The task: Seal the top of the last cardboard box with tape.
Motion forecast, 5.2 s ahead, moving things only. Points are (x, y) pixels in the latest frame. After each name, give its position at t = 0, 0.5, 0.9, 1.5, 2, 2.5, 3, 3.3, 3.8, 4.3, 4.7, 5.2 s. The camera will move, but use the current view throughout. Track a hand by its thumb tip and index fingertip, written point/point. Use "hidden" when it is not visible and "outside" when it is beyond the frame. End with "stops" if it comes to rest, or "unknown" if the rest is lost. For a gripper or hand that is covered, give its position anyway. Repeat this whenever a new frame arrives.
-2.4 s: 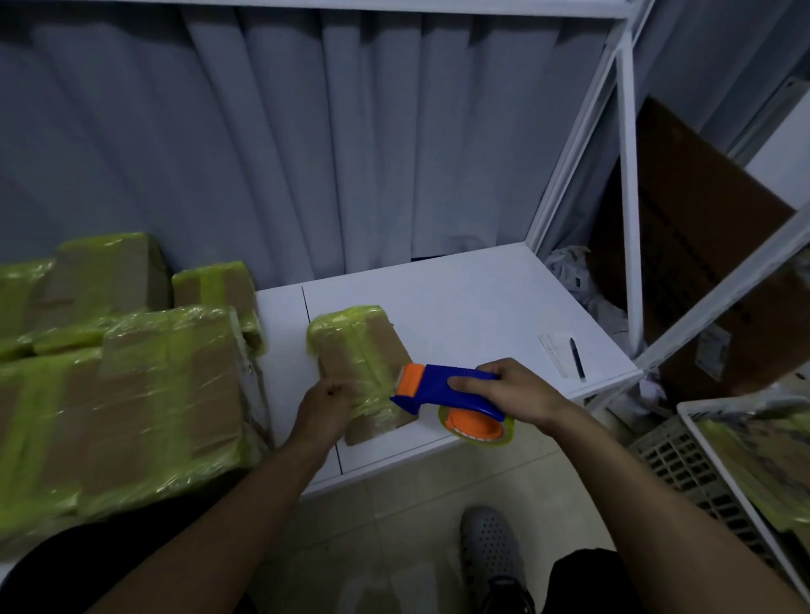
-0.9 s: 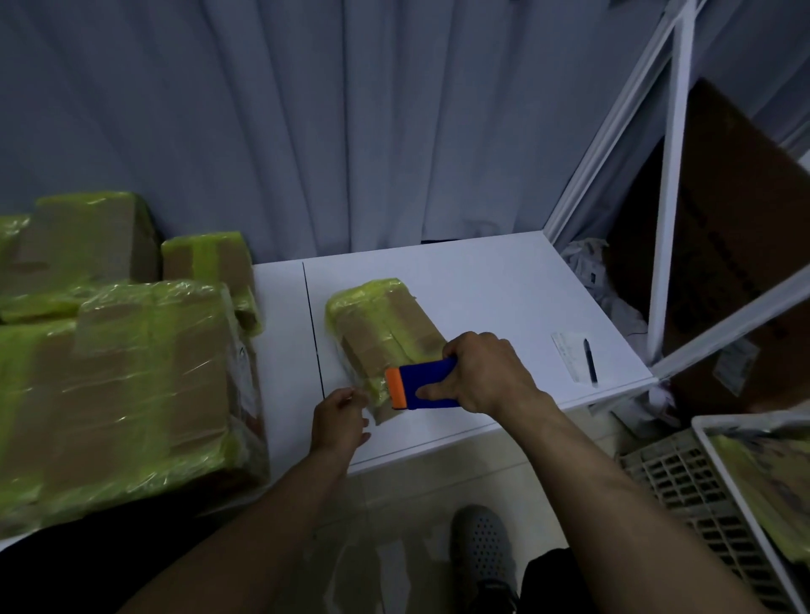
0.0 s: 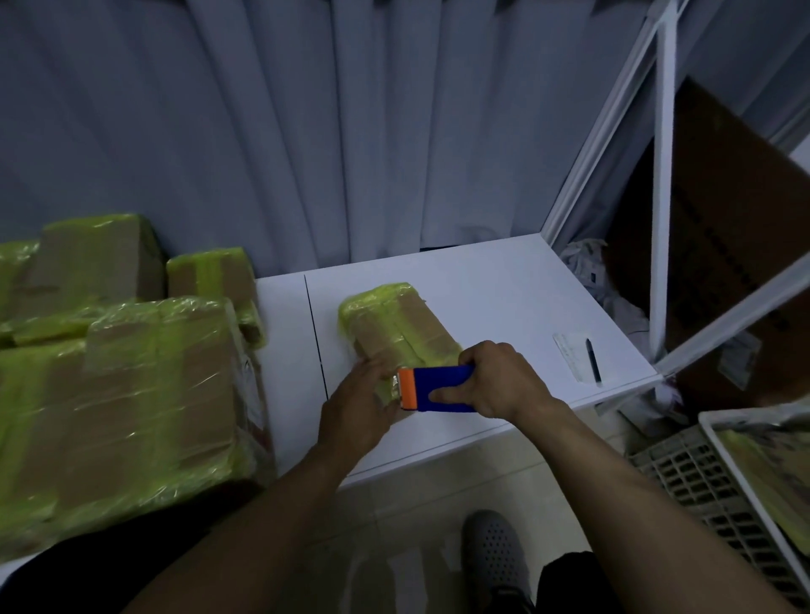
small cardboard box with yellow tape: (397, 342) (396, 363) (391, 389) (394, 379) (395, 383) (381, 378) (380, 377) (382, 381) (377, 375) (370, 371) (373, 370) (365, 360)
blue and orange tape dispenser: (442, 387) (464, 393) (458, 407) (455, 407) (485, 408) (466, 418) (479, 431) (473, 437) (448, 432) (466, 409) (468, 393) (475, 396)
left hand: (409, 407)/(393, 360) (386, 422)/(380, 370) (357, 427)/(372, 382) (361, 449)/(393, 400) (393, 449)/(389, 406) (391, 450)/(395, 414) (372, 413)/(385, 397) (381, 417)/(384, 409) (401, 438)/(391, 404) (398, 420)/(376, 396) (334, 397)/(339, 377) (409, 416)/(401, 389)
right hand: (432, 398)/(456, 379) (454, 405)/(490, 393) (446, 418)/(474, 395) (443, 418)/(471, 396) (472, 419)/(505, 404) (460, 424)/(481, 404) (470, 446)/(503, 424) (457, 449)/(493, 425) (429, 435)/(472, 420) (448, 412)/(492, 407) (448, 392)/(496, 406) (456, 394)/(501, 406)

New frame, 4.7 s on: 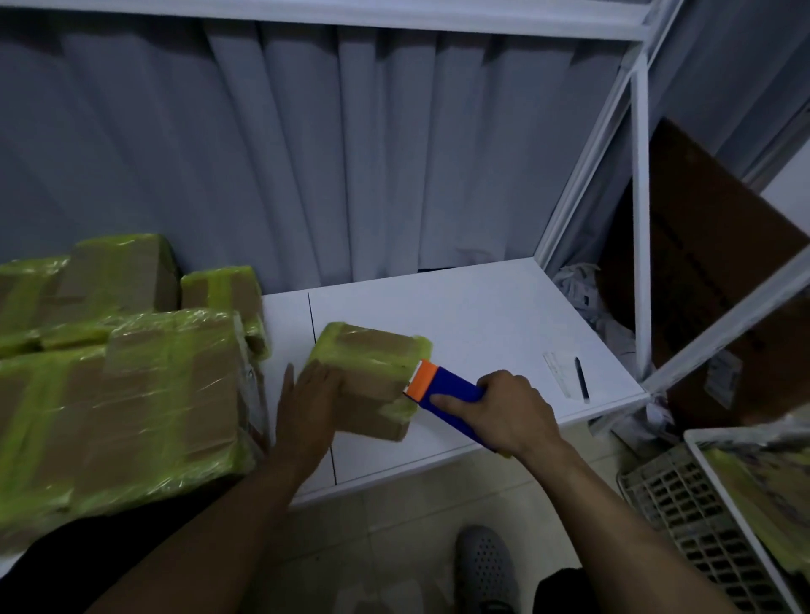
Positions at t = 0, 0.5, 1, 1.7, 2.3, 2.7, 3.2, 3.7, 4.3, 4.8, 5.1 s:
small cardboard box with yellow tape: (367, 379) (360, 370) (384, 372) (381, 368) (381, 368) (381, 368) (381, 368) (386, 361) (387, 370) stops
blue and orange tape dispenser: (452, 399) (459, 402) (442, 424) (424, 431) (423, 412) (405, 408) (411, 406) (414, 408) (440, 408) (438, 413) (457, 414)
left hand: (331, 403)/(335, 385) (400, 423)/(393, 398) (361, 424)/(372, 385) (365, 418)/(367, 406) (325, 402)/(327, 396) (322, 411)/(326, 404) (353, 410)/(352, 399) (365, 424)/(370, 392) (351, 416)/(362, 384) (380, 421)/(384, 403) (371, 410)/(376, 401)
right hand: (434, 397)/(478, 412) (441, 400)/(484, 413) (430, 430)/(458, 426) (421, 437)/(445, 439) (413, 418)/(445, 414) (386, 416)/(422, 394) (390, 414)/(430, 388) (396, 415)/(430, 389) (422, 419)/(459, 400) (420, 423)/(456, 404) (440, 425)/(478, 411)

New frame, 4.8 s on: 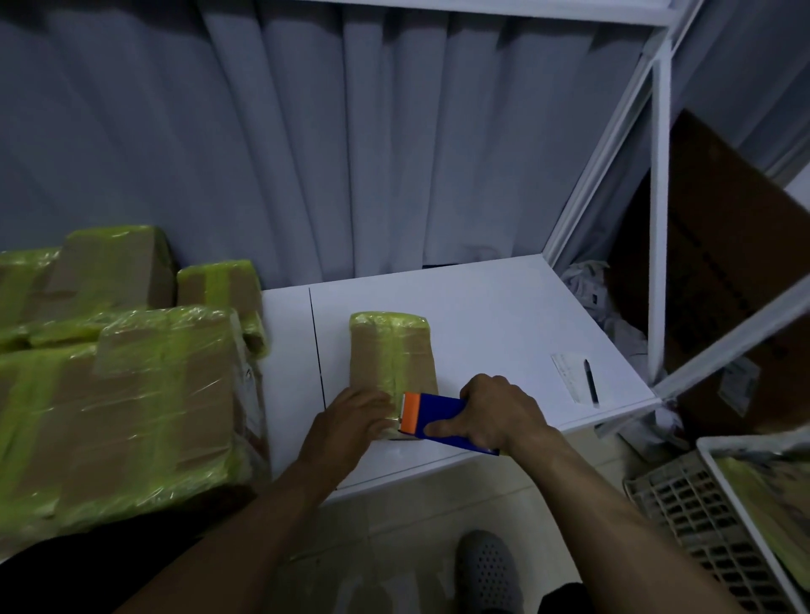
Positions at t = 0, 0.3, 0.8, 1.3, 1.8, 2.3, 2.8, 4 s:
small cardboard box with yellow tape: (392, 371) (391, 375) (389, 375) (384, 374) (382, 373) (367, 374) (370, 378) (347, 362)
blue and orange tape dispenser: (444, 420) (464, 423) (461, 429) (466, 431) (459, 434) (471, 437) (437, 444) (410, 425)
left hand: (382, 426)/(387, 407) (374, 415)/(378, 406) (396, 426)/(406, 410) (369, 433)/(398, 409) (377, 436)/(396, 423) (363, 416)/(371, 414) (360, 431)/(377, 424) (374, 419)/(354, 373)
right hand: (425, 431)/(463, 410) (446, 435)/(486, 419) (442, 439)/(479, 418) (448, 441)/(487, 422) (440, 445)/(478, 432) (451, 445)/(490, 428) (419, 446)/(462, 441) (400, 431)/(434, 418)

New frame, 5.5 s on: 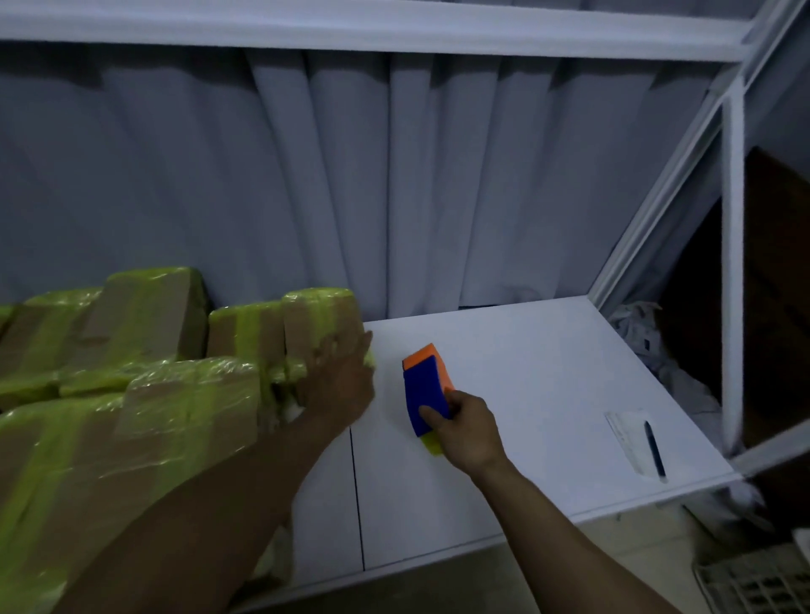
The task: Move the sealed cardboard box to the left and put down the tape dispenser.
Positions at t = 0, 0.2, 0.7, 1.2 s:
blue and orange tape dispenser: (429, 394) (444, 394) (458, 433) (442, 468)
left hand: (371, 348)/(360, 349) (442, 373)/(437, 379) (445, 432)/(435, 413) (439, 494)/(444, 489)
right hand: (424, 410)/(433, 416) (439, 424)/(444, 429) (485, 419)/(499, 414) (444, 470)/(469, 438)

